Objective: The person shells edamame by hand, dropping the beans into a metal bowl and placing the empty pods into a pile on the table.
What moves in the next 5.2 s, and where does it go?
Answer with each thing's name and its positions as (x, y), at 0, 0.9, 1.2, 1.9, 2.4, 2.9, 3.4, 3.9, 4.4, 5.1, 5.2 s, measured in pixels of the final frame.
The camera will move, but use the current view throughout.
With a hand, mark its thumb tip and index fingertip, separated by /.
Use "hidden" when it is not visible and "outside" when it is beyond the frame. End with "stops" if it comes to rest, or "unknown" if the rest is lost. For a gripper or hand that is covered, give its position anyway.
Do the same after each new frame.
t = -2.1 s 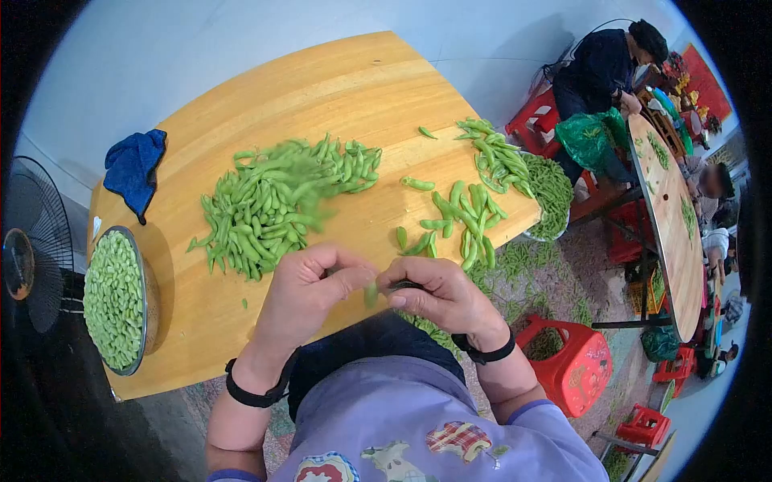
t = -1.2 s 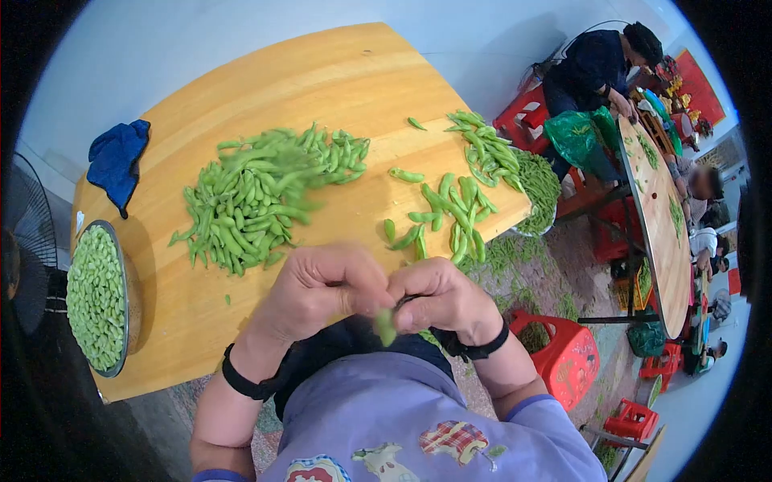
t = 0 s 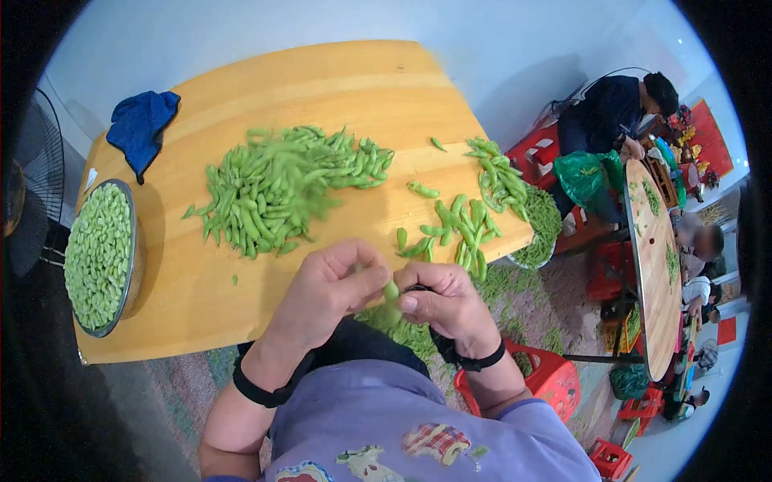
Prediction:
small black shelling blade: (416, 288) (454, 269) (446, 283) (410, 283) (409, 273) (421, 248) (429, 228) (419, 247) (400, 261) (426, 290) (427, 293)
green edamame pod: (391, 296) (429, 288) (422, 260) (392, 264) (382, 265) hidden hidden hidden hidden hidden hidden
green edamame pod: hidden hidden hidden hidden hidden hidden hidden (376, 235) (371, 252) (398, 289) (399, 293)
small bunch of empty pods: (463, 228) (463, 228) (463, 228) (463, 228) (463, 228) (480, 214) (497, 219) stops
left hand: (380, 269)/(378, 278) (425, 274)/(417, 277) (417, 260)/(421, 255) (385, 266)/(385, 261) (372, 272)/(374, 269) (322, 189)/(322, 197) (316, 207)/(311, 203) (350, 225)/(345, 222) (357, 248)/(361, 250) (396, 266)/(395, 270) (398, 269)/(395, 272)
right hand: (395, 305)/(395, 306) (441, 277)/(437, 284) (420, 285)/(426, 271) (398, 280)/(401, 272) (394, 273)/(398, 270) (455, 234)/(462, 234) (422, 234)/(432, 214) (406, 252)/(420, 243) (383, 264)/(397, 256) (413, 306)/(408, 294) (413, 308)/(409, 296)

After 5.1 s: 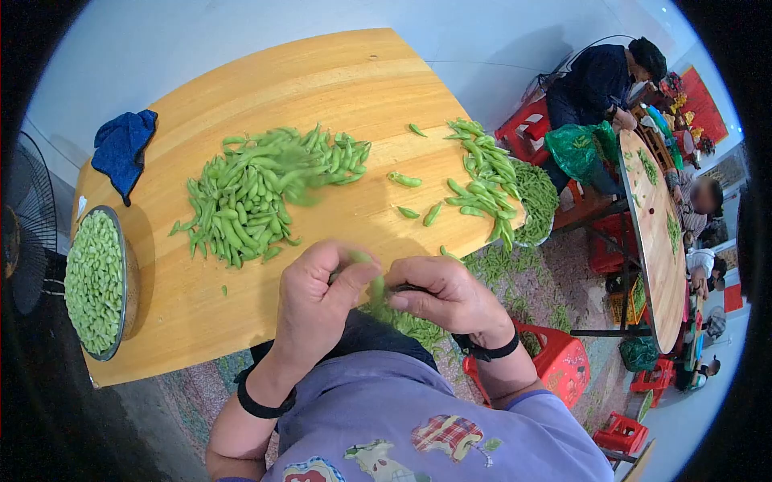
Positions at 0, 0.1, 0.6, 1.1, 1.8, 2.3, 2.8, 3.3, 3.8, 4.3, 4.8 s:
small black shelling blade: (407, 288) (408, 290) (418, 300) (419, 287) (410, 277) (406, 296) (402, 261) (379, 275) (389, 266) (383, 275) (380, 264)
green edamame pod: (376, 289) (378, 293) (386, 312) (379, 259) (379, 245) (369, 291) hidden hidden hidden hidden hidden
green edamame pod: hidden hidden hidden hidden hidden hidden (332, 251) (349, 259) (341, 267) (350, 252) (351, 249)
left hand: (372, 266)/(372, 270) (373, 269)/(371, 272) (372, 279)/(378, 286) (387, 276)/(382, 284) (385, 292)/(376, 267) (324, 263)/(321, 248) (339, 284)/(319, 287) (356, 293)/(331, 287) (363, 296)/(362, 297) (343, 268)/(343, 273) (349, 281)/(340, 262)
right hand: (393, 306)/(389, 293) (394, 308)/(389, 294) (399, 324)/(385, 316) (398, 304)/(398, 295) (390, 282)/(394, 280) (393, 308)/(398, 300) (392, 276)/(377, 249) (364, 291)/(360, 271) (372, 284)/(362, 275) (365, 281)/(368, 274) (359, 272)/(361, 272)

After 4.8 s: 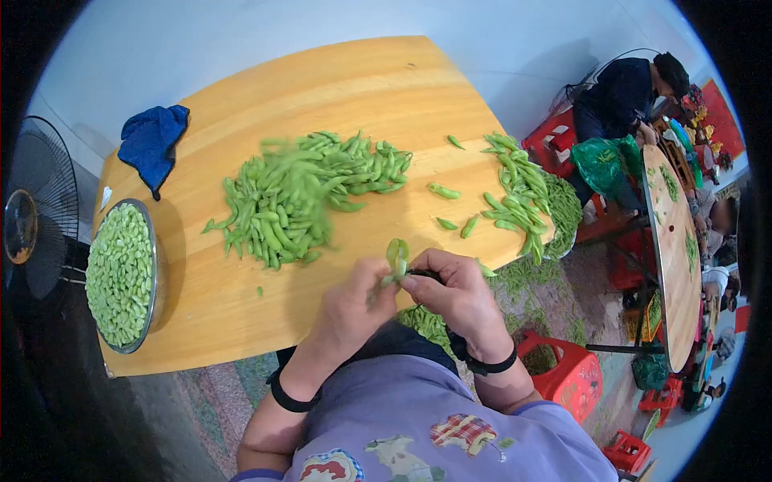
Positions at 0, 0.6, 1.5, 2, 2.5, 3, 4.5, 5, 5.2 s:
small black shelling blade: (425, 275) (422, 277) (406, 284) (380, 266) (482, 246) hidden hidden hidden hidden
green edamame pod: (397, 259) (396, 255) (383, 287) (360, 280) hidden hidden hidden hidden hidden
handful of shelled beans: hidden hidden (363, 300) (336, 273) hidden hidden hidden hidden hidden
left hand: (393, 289)/(386, 271) (382, 275)/(384, 268) (383, 306)/(377, 284) (350, 271)/(347, 265) (80, 232)/(82, 232) (89, 247)/(87, 245) (367, 291)/(368, 286) (370, 292)/(367, 284) (376, 296)/(373, 291)
right hand: (405, 282)/(405, 282) (405, 281)/(411, 277) (392, 291)/(394, 303) (374, 279)/(376, 271) (470, 255)/(472, 252) (563, 278)/(566, 256) (389, 313)/(388, 285) (393, 324)/(392, 303) (396, 322)/(395, 305)

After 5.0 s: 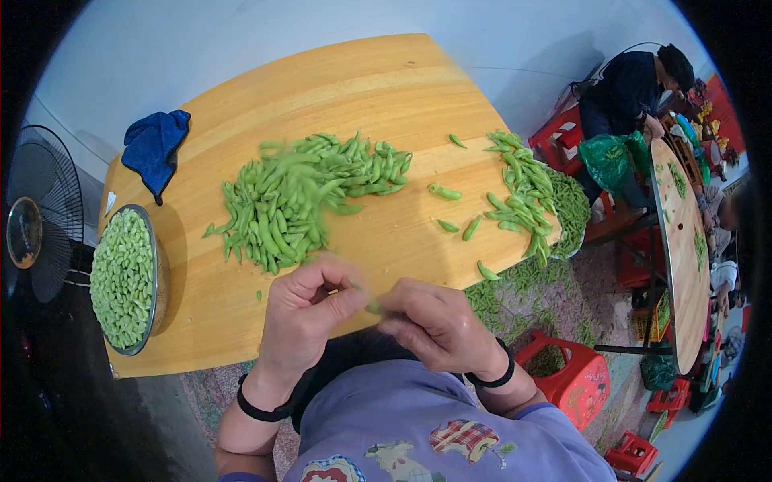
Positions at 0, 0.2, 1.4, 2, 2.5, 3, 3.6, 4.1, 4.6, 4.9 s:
small black shelling blade: hidden hidden (488, 295) (366, 289) (390, 296) (395, 296) (392, 303) (412, 317) (408, 305) (403, 296)
green edamame pod: hidden hidden hidden (306, 267) (356, 288) (365, 289) (366, 293) (380, 328) (372, 306) (372, 296)
left hand: (362, 299)/(357, 291) (368, 303)/(364, 298) (267, 244)/(258, 248) (301, 289)/(287, 285) (347, 314)/(338, 305) (347, 315)/(346, 307) (348, 315)/(349, 307) (374, 364)/(376, 348) (376, 322)/(385, 325) (360, 304)/(380, 324)
right hand: (385, 332)/(383, 311) (389, 329)/(387, 313) (473, 297)/(475, 260) (343, 300)/(333, 274) (370, 311)/(358, 293) (374, 308)/(367, 293) (376, 315)/(372, 298) (397, 342)/(377, 331) (388, 318)/(383, 310) (385, 310)/(376, 307)

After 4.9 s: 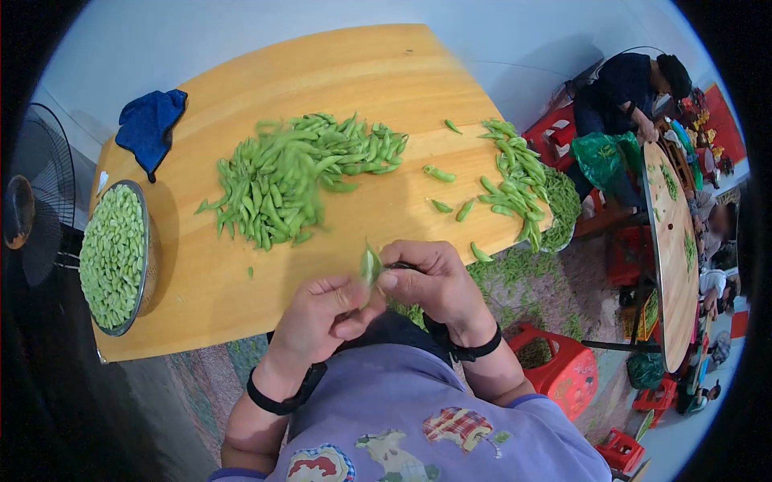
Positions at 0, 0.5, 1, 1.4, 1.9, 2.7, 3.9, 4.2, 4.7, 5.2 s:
small black shelling blade: (401, 266) (398, 261) (391, 262) (395, 252) (420, 262) (366, 263) (391, 266) (396, 268) (408, 281) (392, 278)
green edamame pod: (369, 266) (373, 242) (369, 240) (366, 244) (390, 257) hidden hidden hidden hidden hidden
green edamame pod: hidden hidden hidden hidden hidden hidden (358, 258) (363, 252) (376, 281) (374, 244)
left hand: (357, 274)/(376, 296) (362, 255)/(375, 258) (357, 240)/(368, 243) (359, 258)/(372, 252) (372, 287)/(383, 275) (265, 210)/(266, 207) (353, 255)/(356, 235) (369, 249)/(367, 244) (378, 281)/(372, 286) (365, 251)/(375, 251)
right hand: (383, 280)/(372, 278) (378, 265)/(385, 264) (372, 270)/(375, 264) (373, 262)/(377, 259) (401, 267)/(404, 258) (344, 272)/(342, 246) (371, 279)/(365, 274) (374, 276)/(371, 271) (392, 295)/(390, 297) (379, 275)/(384, 267)

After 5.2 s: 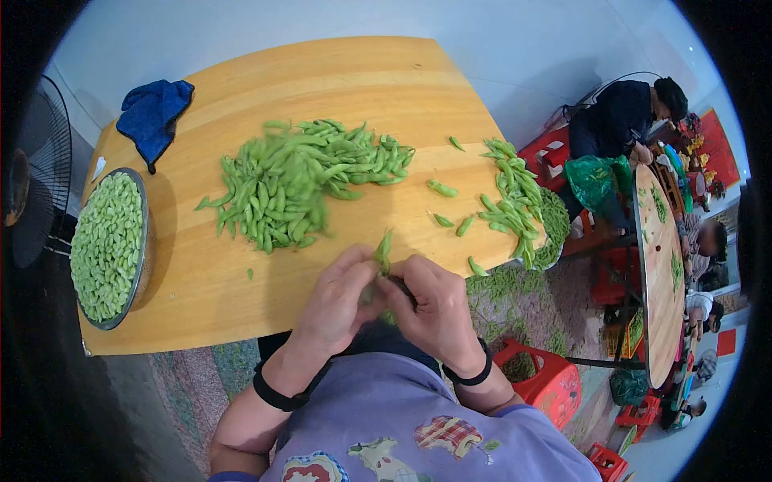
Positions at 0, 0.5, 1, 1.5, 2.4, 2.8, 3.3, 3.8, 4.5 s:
small black shelling blade: (401, 287) (410, 284) (408, 297) (407, 291) (488, 306) (448, 264) (416, 255) (441, 295) (438, 274)
green edamame pod: (384, 253) (386, 258) (378, 291) (380, 302) hidden hidden hidden hidden hidden
green edamame pod: hidden hidden hidden hidden hidden hidden (390, 241) (415, 311) (409, 275)
left hand: (374, 260)/(383, 260) (382, 270)/(388, 264) (370, 256)/(376, 259) (374, 267)/(379, 276) (350, 170)/(337, 168) (343, 167)/(337, 164) (385, 232)/(394, 236) (404, 284)/(416, 285) (402, 258)/(406, 263)
right hand: (388, 284)/(393, 277) (395, 286)/(399, 274) (390, 305)/(394, 294) (386, 302)/(383, 302) (471, 318)/(466, 269) (427, 277)/(424, 262) (400, 267)/(398, 252) (431, 315)/(413, 309) (420, 288)/(420, 287)

